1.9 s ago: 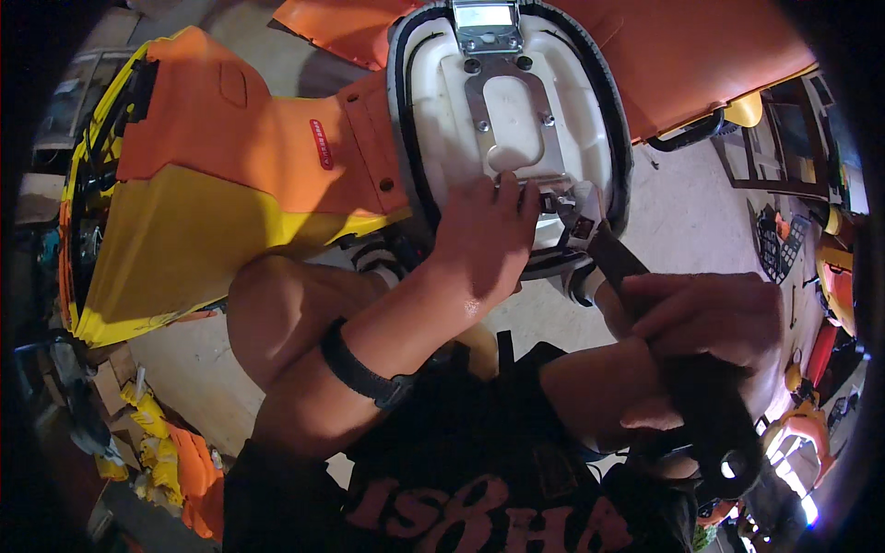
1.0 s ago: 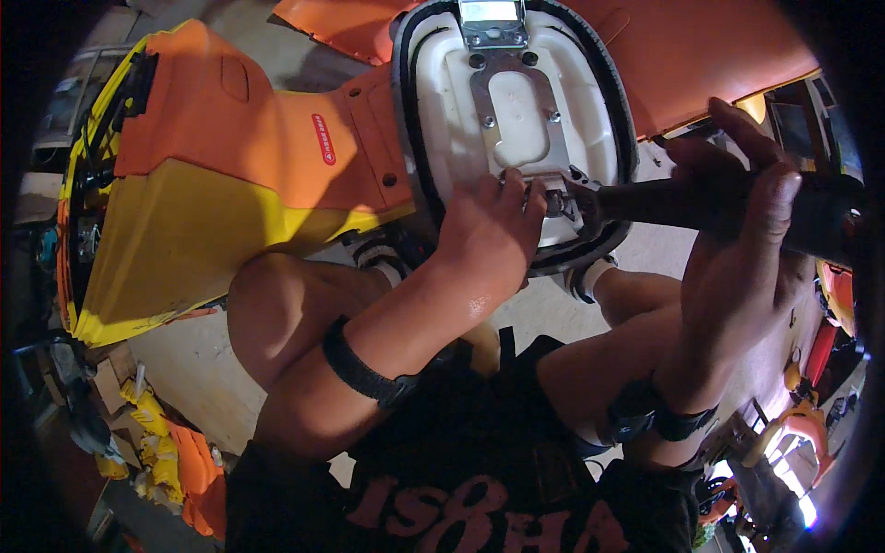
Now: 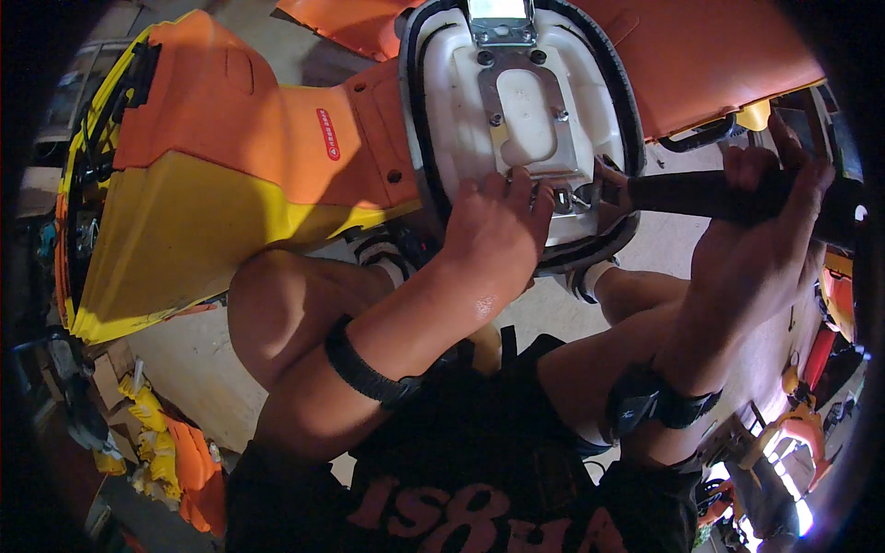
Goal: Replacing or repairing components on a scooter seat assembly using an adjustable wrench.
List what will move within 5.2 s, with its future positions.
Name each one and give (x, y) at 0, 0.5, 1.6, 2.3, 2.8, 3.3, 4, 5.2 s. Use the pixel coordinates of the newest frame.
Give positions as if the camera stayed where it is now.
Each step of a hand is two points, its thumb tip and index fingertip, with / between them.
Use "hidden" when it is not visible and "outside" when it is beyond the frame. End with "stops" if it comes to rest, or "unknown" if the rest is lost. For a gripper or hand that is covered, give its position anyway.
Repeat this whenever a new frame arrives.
adjustable wrench with black handle: (698, 194) (689, 139) (656, 107) (678, 107) (698, 178) (696, 213) (699, 206) (687, 134)
right hand: (823, 169)/(768, 116) (783, 84)/(725, 39) (750, 105)/(665, 40) (763, 99)/(713, 46) (812, 161)/(765, 114) (837, 212)/(794, 206) (836, 213)/(796, 200) (798, 112)/(740, 61)

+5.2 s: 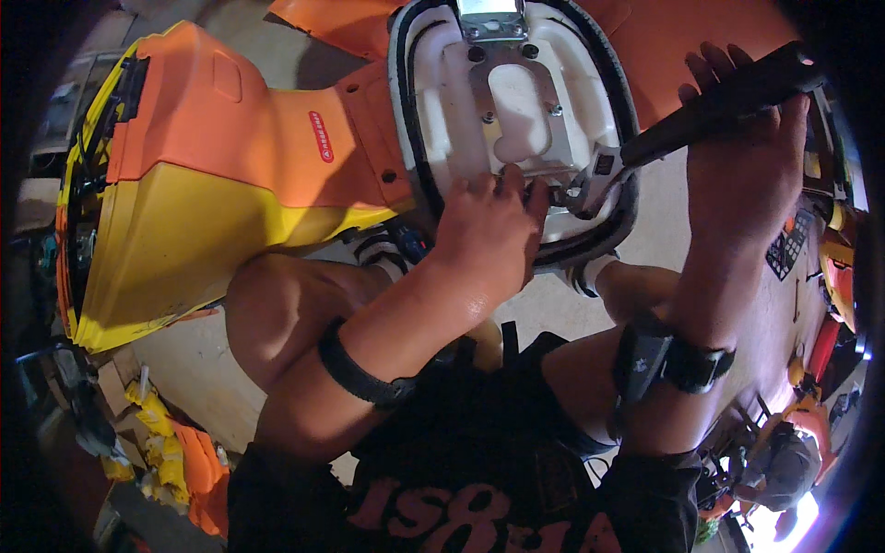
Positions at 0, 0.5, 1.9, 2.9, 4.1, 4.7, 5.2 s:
adjustable wrench with black handle: (684, 124) (694, 144) (693, 171) (697, 183) (701, 188) (708, 215) (704, 240)
right hand: (797, 99)/(736, 48) (808, 133)/(755, 83) (817, 179)/(783, 144) (817, 188)/(785, 155) (829, 205)/(809, 162) unknown

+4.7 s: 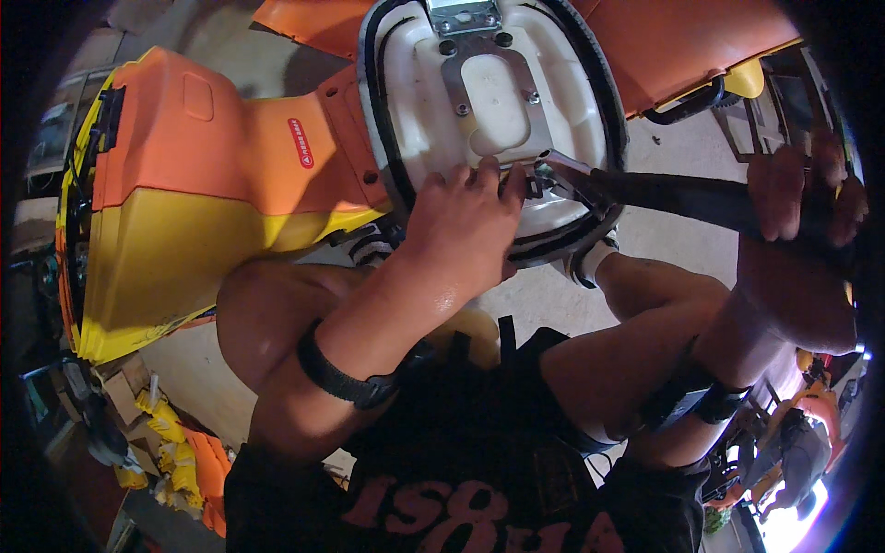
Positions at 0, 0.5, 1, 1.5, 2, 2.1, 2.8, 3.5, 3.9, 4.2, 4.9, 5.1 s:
adjustable wrench with black handle: (691, 198) (690, 227) (704, 228) (705, 215) (700, 234) (700, 230) (693, 244) (627, 309) (649, 313) (672, 309) (658, 299) (670, 307)
left hand: (497, 257)/(510, 167) (499, 259)/(512, 169) (501, 262)/(513, 170) (505, 261)/(515, 167) (499, 258)/(506, 167) (502, 260)/(509, 169) (503, 263)/(509, 165) (506, 260)/(515, 166) (509, 262)/(516, 167) (516, 262)/(522, 165) stops

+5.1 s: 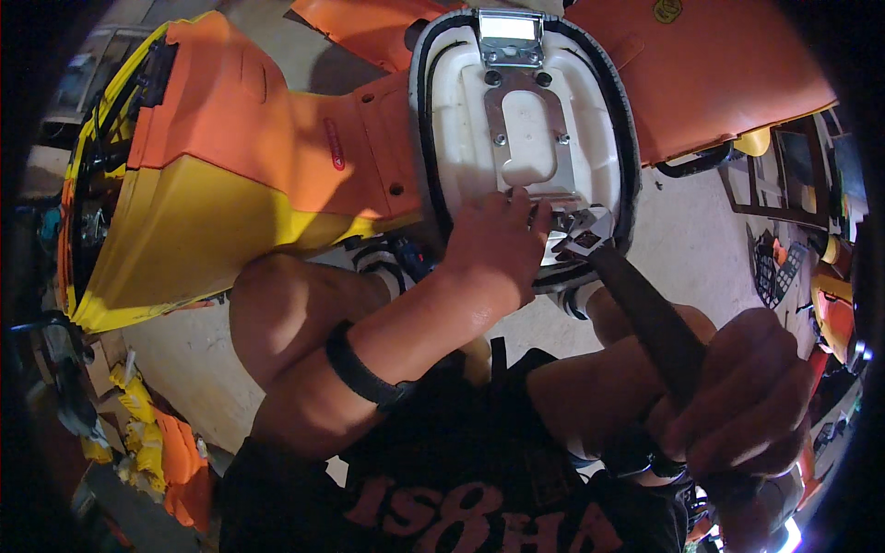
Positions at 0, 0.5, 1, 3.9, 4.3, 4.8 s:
adjustable wrench with black handle: (664, 335) (677, 343) (675, 337) (702, 275) (693, 280) (693, 281)
right hand: (691, 520)/(715, 461) (773, 499)/(752, 455) (746, 519)/(753, 459) (808, 391)/(810, 369) (813, 395)/(808, 380) (802, 412)/(794, 396)

